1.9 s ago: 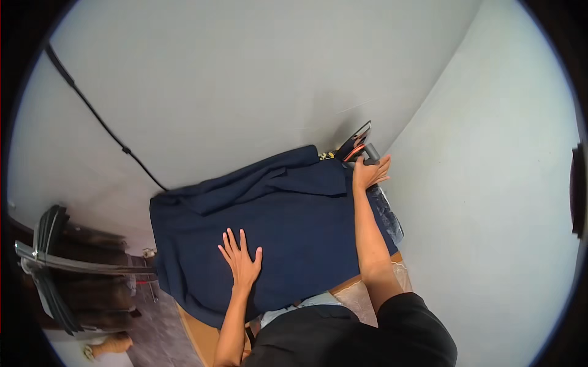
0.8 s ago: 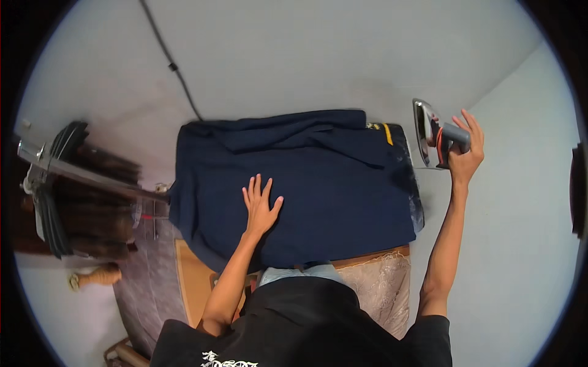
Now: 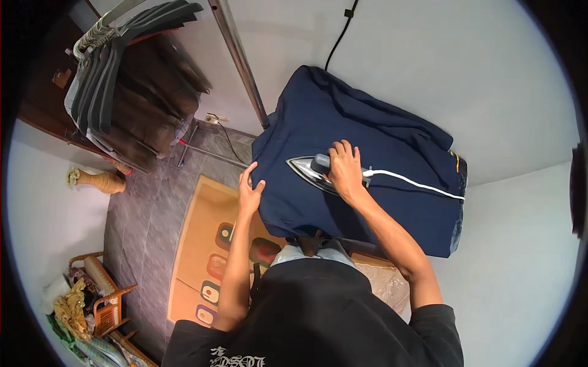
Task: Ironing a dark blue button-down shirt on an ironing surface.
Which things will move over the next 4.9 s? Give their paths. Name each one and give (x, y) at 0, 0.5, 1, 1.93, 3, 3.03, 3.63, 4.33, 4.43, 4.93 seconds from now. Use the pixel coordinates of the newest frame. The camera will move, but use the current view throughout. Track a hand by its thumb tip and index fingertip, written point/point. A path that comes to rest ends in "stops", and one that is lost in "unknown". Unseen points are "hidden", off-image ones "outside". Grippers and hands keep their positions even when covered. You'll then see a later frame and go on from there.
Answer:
grey and silver clothes iron: (321, 172) (314, 174) (313, 175) (426, 210) (438, 220) (438, 222) (373, 191) (388, 187) (379, 184) (352, 175)
left hand: (266, 179)/(258, 164) (255, 161)/(256, 167) (267, 186)/(258, 190) (251, 177)/(243, 181) (248, 181)/(250, 187) (248, 181)/(251, 187) (288, 172)/(288, 151) (293, 168)/(291, 147) (293, 169)/(292, 148) (288, 168)/(288, 146)
right hand: (331, 169)/(332, 152) (324, 175)/(323, 156) (323, 176)/(323, 158) (435, 208)/(441, 200) (450, 223)/(453, 218) (451, 224)/(455, 218) (382, 194)/(385, 174) (399, 186)/(403, 170) (391, 185)/(392, 167) (366, 170)/(367, 162)

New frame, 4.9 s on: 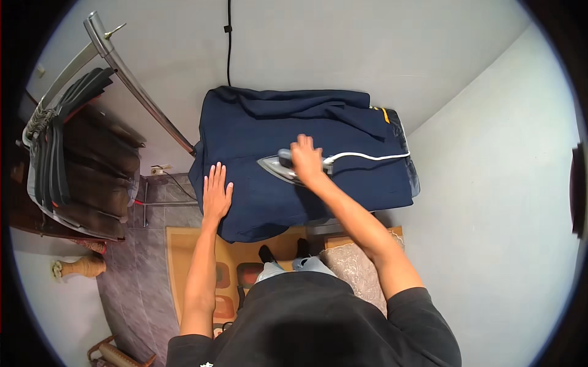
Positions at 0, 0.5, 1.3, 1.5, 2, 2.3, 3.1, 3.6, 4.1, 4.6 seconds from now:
grey and silver clothes iron: (288, 166) (388, 173) (319, 198) (367, 189) (386, 185) (321, 178) (383, 167) (281, 171) (330, 193) (321, 188)
right hand: (298, 157)/(296, 150) (400, 168)/(401, 158) (330, 196)/(325, 184) (377, 189)/(380, 175) (398, 185)/(400, 172) (336, 176)/(334, 160) (395, 162)/(393, 151) (292, 168)/(286, 152) (342, 190)/(336, 176) (332, 187)/(326, 170)

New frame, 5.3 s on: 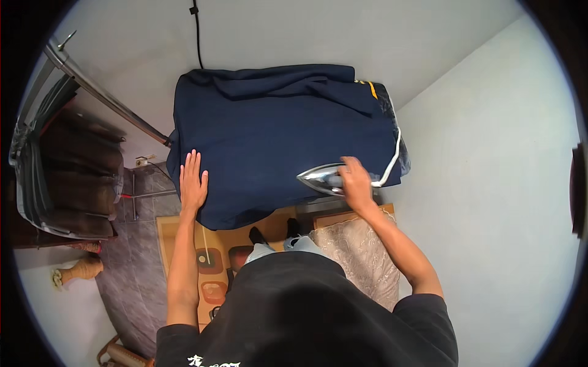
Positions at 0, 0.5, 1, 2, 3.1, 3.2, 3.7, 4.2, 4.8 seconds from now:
grey and silver clothes iron: (330, 179) (359, 174) (286, 160) (302, 142) (234, 122) (223, 135) (308, 113) (345, 118) (315, 108)
right hand: (344, 177)/(341, 169) (366, 179)/(366, 165) (298, 149)/(296, 140) (312, 141)/(305, 122) (242, 114)/(226, 99) (233, 126)/(216, 108) (320, 101)/(318, 90) (355, 112)/(349, 91) (322, 94)/(322, 85)

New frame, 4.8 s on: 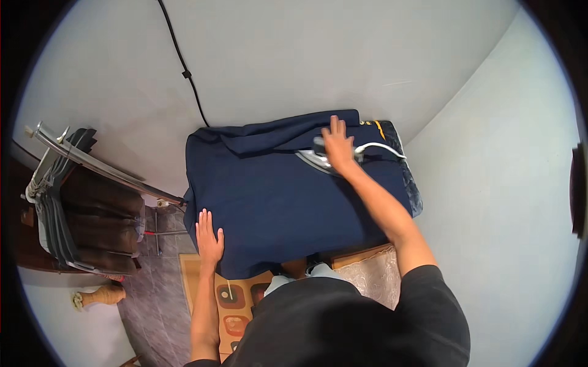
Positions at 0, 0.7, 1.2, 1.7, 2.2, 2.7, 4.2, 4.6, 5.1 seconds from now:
grey and silver clothes iron: (322, 157) (359, 164) (326, 207) (384, 186) (295, 226) (348, 221) (365, 217) (282, 218) (375, 182)
right hand: (328, 142)/(326, 132) (372, 154)/(361, 126) (337, 204)/(323, 177) (393, 185)/(387, 165) (304, 218)/(286, 205) (355, 223)/(348, 206) (378, 223)/(371, 208) (295, 209)/(288, 201) (381, 176)/(385, 162)

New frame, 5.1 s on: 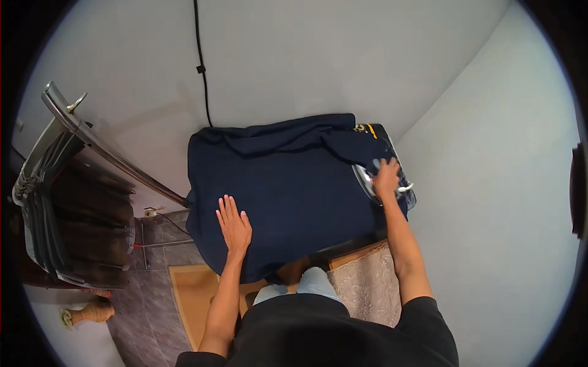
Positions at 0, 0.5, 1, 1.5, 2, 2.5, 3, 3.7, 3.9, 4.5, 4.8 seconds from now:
grey and silver clothes iron: (370, 182) (348, 184) (384, 163) (352, 184) (326, 193) (363, 186) (371, 191) (360, 190) (354, 192) (324, 162) (333, 145)
right hand: (377, 175)/(380, 163) (358, 182)/(357, 164) (392, 158)/(392, 144) (364, 181)/(359, 165) (337, 191)/(335, 170) (372, 183)/(367, 161) (366, 140)/(367, 136) (368, 175)/(370, 158) (367, 190)/(367, 167) (340, 152)/(335, 135) (344, 133)/(340, 120)

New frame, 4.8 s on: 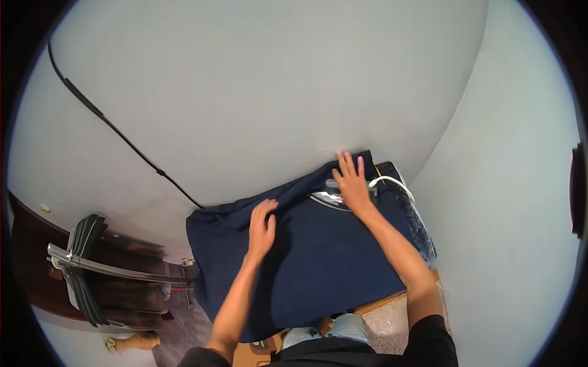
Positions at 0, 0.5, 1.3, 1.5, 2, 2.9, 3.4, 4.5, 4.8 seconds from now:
grey and silver clothes iron: (335, 195) (343, 195) (347, 196) (316, 214) (264, 224) (255, 243) (245, 217) (265, 267) (262, 274)
left hand: (270, 217)/(274, 205) (236, 260)/(225, 248) (238, 259)/(225, 246) (240, 258)/(227, 246) (241, 255)/(226, 243) (226, 282)/(215, 269) (230, 282)/(217, 268) (214, 287)/(206, 273) (212, 287)/(206, 274)
right hand: (341, 183)/(334, 169) (354, 181)/(349, 177) (356, 185)/(347, 177) (320, 203)/(315, 199) (264, 214)/(262, 210) (254, 232)/(248, 228) (247, 213)/(240, 202) (262, 264)/(254, 257) (262, 272)/(253, 266)

